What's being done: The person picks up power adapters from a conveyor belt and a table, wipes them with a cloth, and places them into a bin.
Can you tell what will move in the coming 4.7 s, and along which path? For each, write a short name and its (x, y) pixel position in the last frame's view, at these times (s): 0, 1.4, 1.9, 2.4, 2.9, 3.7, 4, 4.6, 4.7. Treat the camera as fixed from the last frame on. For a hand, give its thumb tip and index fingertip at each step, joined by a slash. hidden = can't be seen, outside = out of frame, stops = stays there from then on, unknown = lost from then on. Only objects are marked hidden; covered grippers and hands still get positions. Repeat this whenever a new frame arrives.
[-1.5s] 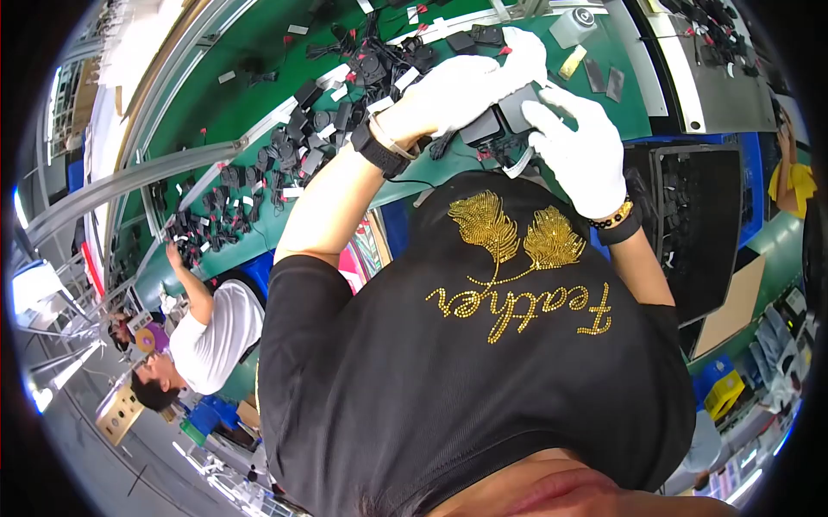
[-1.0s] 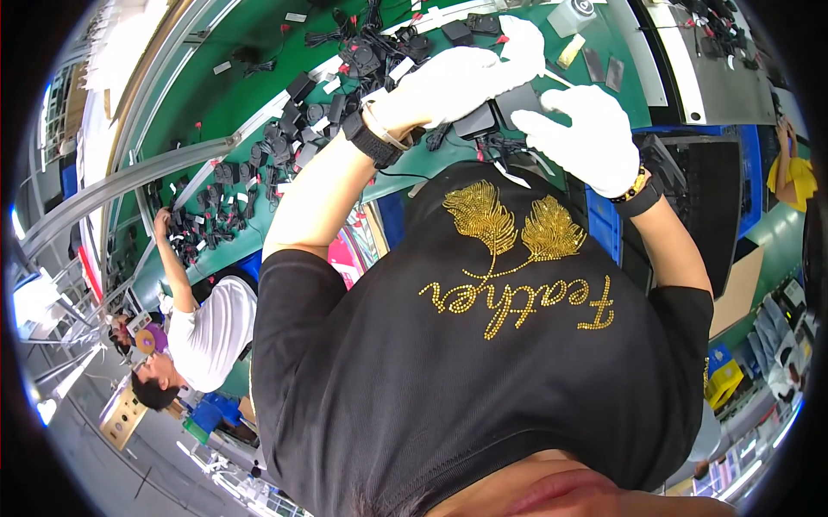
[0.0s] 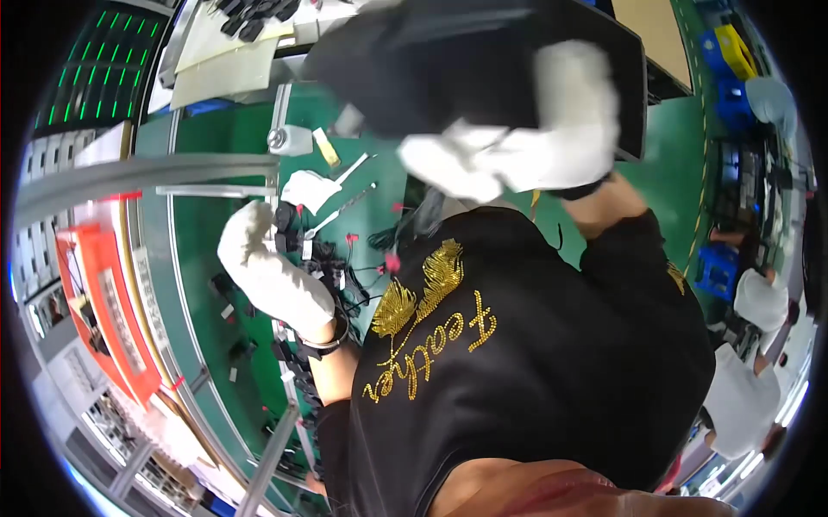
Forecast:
black power adapter: hidden hidden (213, 258) (210, 252) (251, 334) (302, 331) (317, 328) (302, 331) (290, 321)
black power adapter: hidden hidden (248, 201) (257, 208) (230, 257) (280, 310) (295, 302) (278, 318) (259, 322)
left hand: (261, 254)/(253, 213) (382, 187)/(378, 189) (233, 227)/(217, 230) (216, 247)/(208, 242) (235, 352)/(230, 319) (314, 303)/(270, 318) (326, 302)/(280, 319) (309, 302)/(270, 319) (300, 299)/(261, 321)
right hand: (469, 118)/(407, 153) (575, 82)/(596, 79) (453, 40)/(447, 22) (261, 204)/(246, 186) (224, 233)/(236, 260) (301, 299)/(261, 295) (290, 289)/(261, 293) (295, 315)/(251, 296) (306, 321)/(247, 308)

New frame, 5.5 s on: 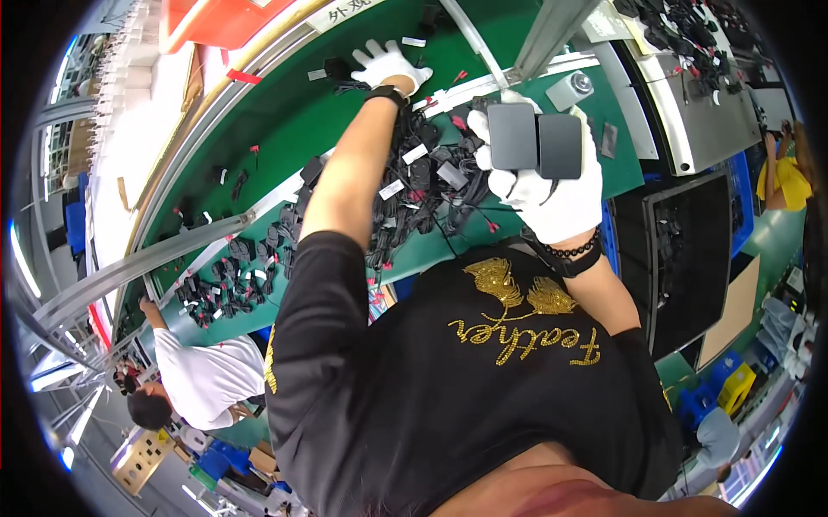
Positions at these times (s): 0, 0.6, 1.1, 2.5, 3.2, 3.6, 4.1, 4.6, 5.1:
black power adapter: (512, 136) (519, 135) (489, 181) (796, 267) (671, 307) (659, 293) hidden hidden hidden
black power adapter: (560, 146) (562, 143) (535, 185) (798, 286) (675, 321) (666, 305) hidden hidden hidden
black power adapter: (336, 69) (413, 76) hidden hidden hidden hidden hidden hidden hidden
black power adapter: hidden hidden hidden hidden hidden hidden hidden (380, 108) (331, 124)
left hand: (429, 70)/(389, 42) (424, 91)/(404, 78) (495, 189)/(481, 143) (657, 232)/(663, 196) (644, 296)/(643, 290) (648, 276)/(652, 272) (619, 223)/(614, 215) (385, 106)/(364, 91) (331, 137)/(339, 113)
right hand: (576, 120)/(526, 113) (580, 118)/(513, 99) (543, 164)/(503, 145) (797, 303)/(804, 258) (679, 307)/(673, 323) (659, 290)/(663, 304) (680, 283)/(677, 298) (549, 146)/(549, 118) (437, 118)/(447, 97)

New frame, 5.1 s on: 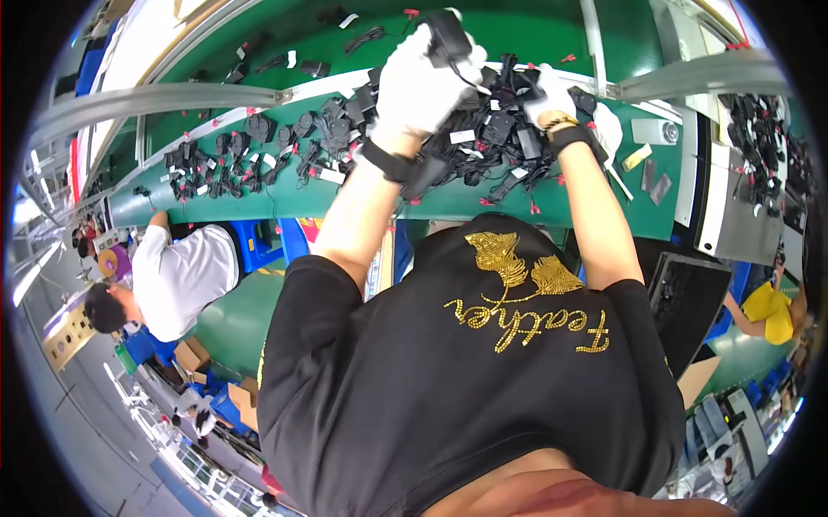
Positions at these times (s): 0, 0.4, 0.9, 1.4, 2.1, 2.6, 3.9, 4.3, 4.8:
white wiping cloth: (607, 132) hidden hidden hidden hidden hidden (576, 130) (575, 133) (611, 133)
black power adapter: (446, 36) (485, 120) (503, 164) (532, 175) (530, 178) (550, 199) hidden hidden (611, 208)
black power adapter: (528, 85) (597, 124) (605, 180) (600, 180) (594, 177) (597, 191) (619, 177) (603, 220) (637, 232)
left hand: (444, 47)/(457, 32) (444, 102)/(509, 103) (511, 162)/(531, 169) (552, 197)/(548, 146) (557, 206)/(538, 147) (573, 217)/(565, 171) (654, 195)/(648, 176) (625, 184)/(623, 169) (616, 221)/(619, 182)
right hand: (516, 86)/(532, 73) (617, 104)/(561, 98) (640, 161)/(573, 128) (579, 187)/(596, 144) (574, 185)/(601, 144) (580, 197)/(610, 148) (635, 185)/(601, 155) (639, 195)/(589, 171) (669, 216)/(629, 182)

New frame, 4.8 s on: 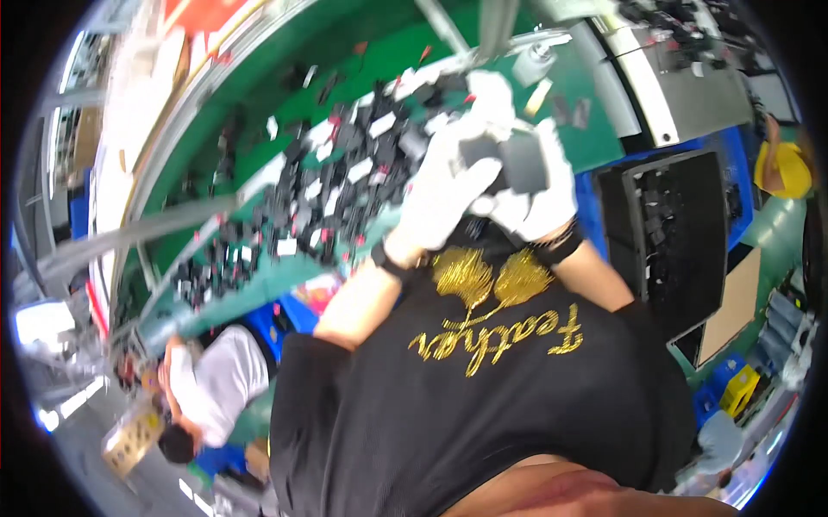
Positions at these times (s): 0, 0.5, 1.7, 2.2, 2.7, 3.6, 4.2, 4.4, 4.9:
black power adapter: (480, 158) (487, 162) hidden hidden hidden (703, 132) (716, 141) (711, 141) (705, 137)
black power adapter: (524, 163) (518, 168) (554, 176) hidden hidden (713, 145) (725, 156) (720, 156) (714, 151)
left hand: (488, 165)/(479, 130) (469, 124)/(487, 133) (606, 194)/(610, 162) (640, 155)/(624, 153) (633, 123)/(624, 135) (691, 5)/outside unknown
right hand: (547, 125)/(481, 124) (545, 135)/(492, 119) (543, 173)/(535, 138) (585, 161)/(571, 142) (570, 146)/(547, 127) (726, 142)/(704, 107) (734, 154)/(718, 118) (728, 153)/(713, 119) (722, 150)/(706, 116)

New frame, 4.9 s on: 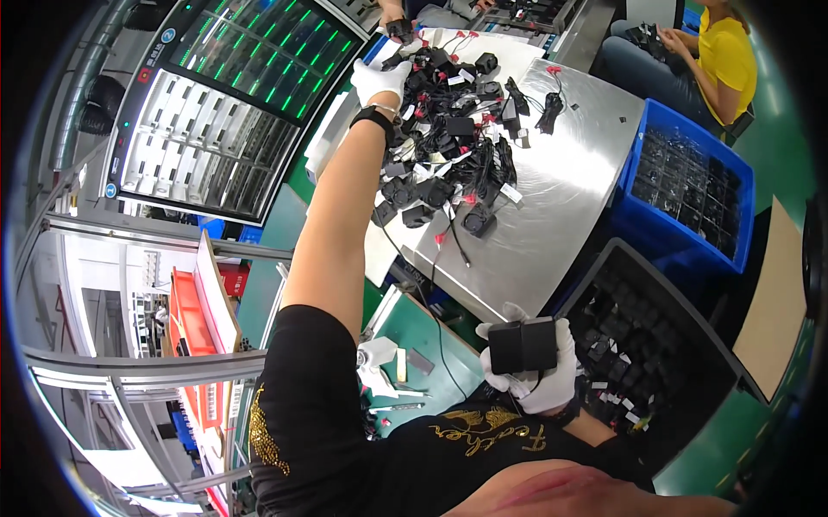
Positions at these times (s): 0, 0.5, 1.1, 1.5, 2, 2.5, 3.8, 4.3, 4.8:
black power adapter: (507, 348) (518, 336) (488, 339) (452, 377) (407, 406) (339, 410) (383, 422) (443, 490) outside
black power adapter: (540, 344) (548, 334) (520, 335) (487, 373) (431, 416) (344, 412) (399, 429) outside hidden
black power adapter: (400, 31) (413, 53) (434, 143) (380, 286) (294, 401) (250, 437) (188, 328) (195, 421) hidden
left hand: (411, 64)/(363, 62) (415, 55)/(402, 63) (421, 164)/(400, 161) (378, 291)/(349, 291) (309, 409)/(290, 410) (264, 439)/(248, 446) (175, 328)/(168, 322) (235, 486)/(246, 476) (333, 461)/(341, 453)
right hand: (569, 314)/(510, 305) (580, 309)/(524, 298) (550, 303)/(489, 300) (524, 338)/(444, 331) (448, 407)/(368, 356) (339, 400)/(299, 376) (407, 409)/(366, 408) outside/(420, 512) unknown

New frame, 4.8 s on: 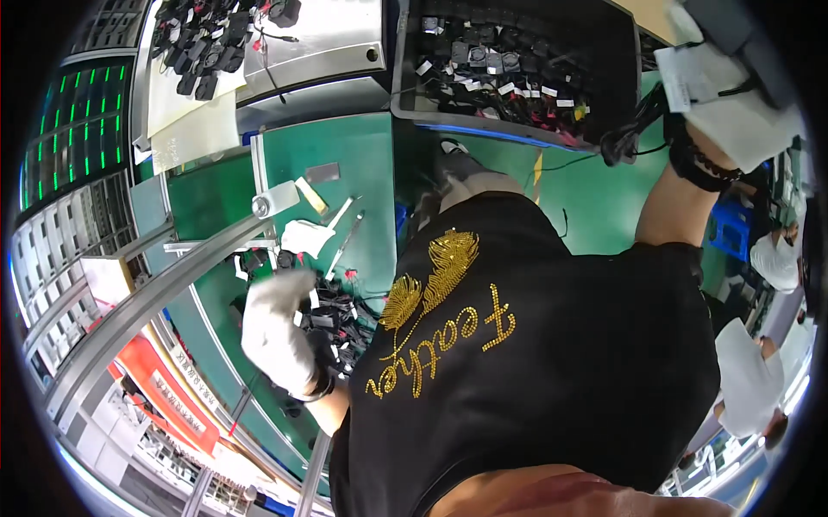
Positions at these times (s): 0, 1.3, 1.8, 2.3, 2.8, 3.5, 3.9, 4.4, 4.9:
black power adapter: (724, 26) (699, 57) (591, 78) (564, 93) hidden hidden hidden hidden hidden
black power adapter: hidden (718, 70) (606, 82) (580, 91) hidden hidden hidden hidden hidden
black power adapter: hidden hidden hidden hidden hidden (261, 303) (269, 327) (281, 418) (313, 407)
black power adapter: hidden hidden hidden hidden hidden hidden hidden (248, 315) (264, 327)
left hand: (284, 306)/(293, 297) (473, 17)/(483, 13) (490, 113)/(477, 96) (452, 145)/(445, 131) (365, 240)/(368, 241) (271, 293)/(270, 287) (279, 330)/(267, 327) (291, 423)/(274, 409) (309, 396)/(299, 391)

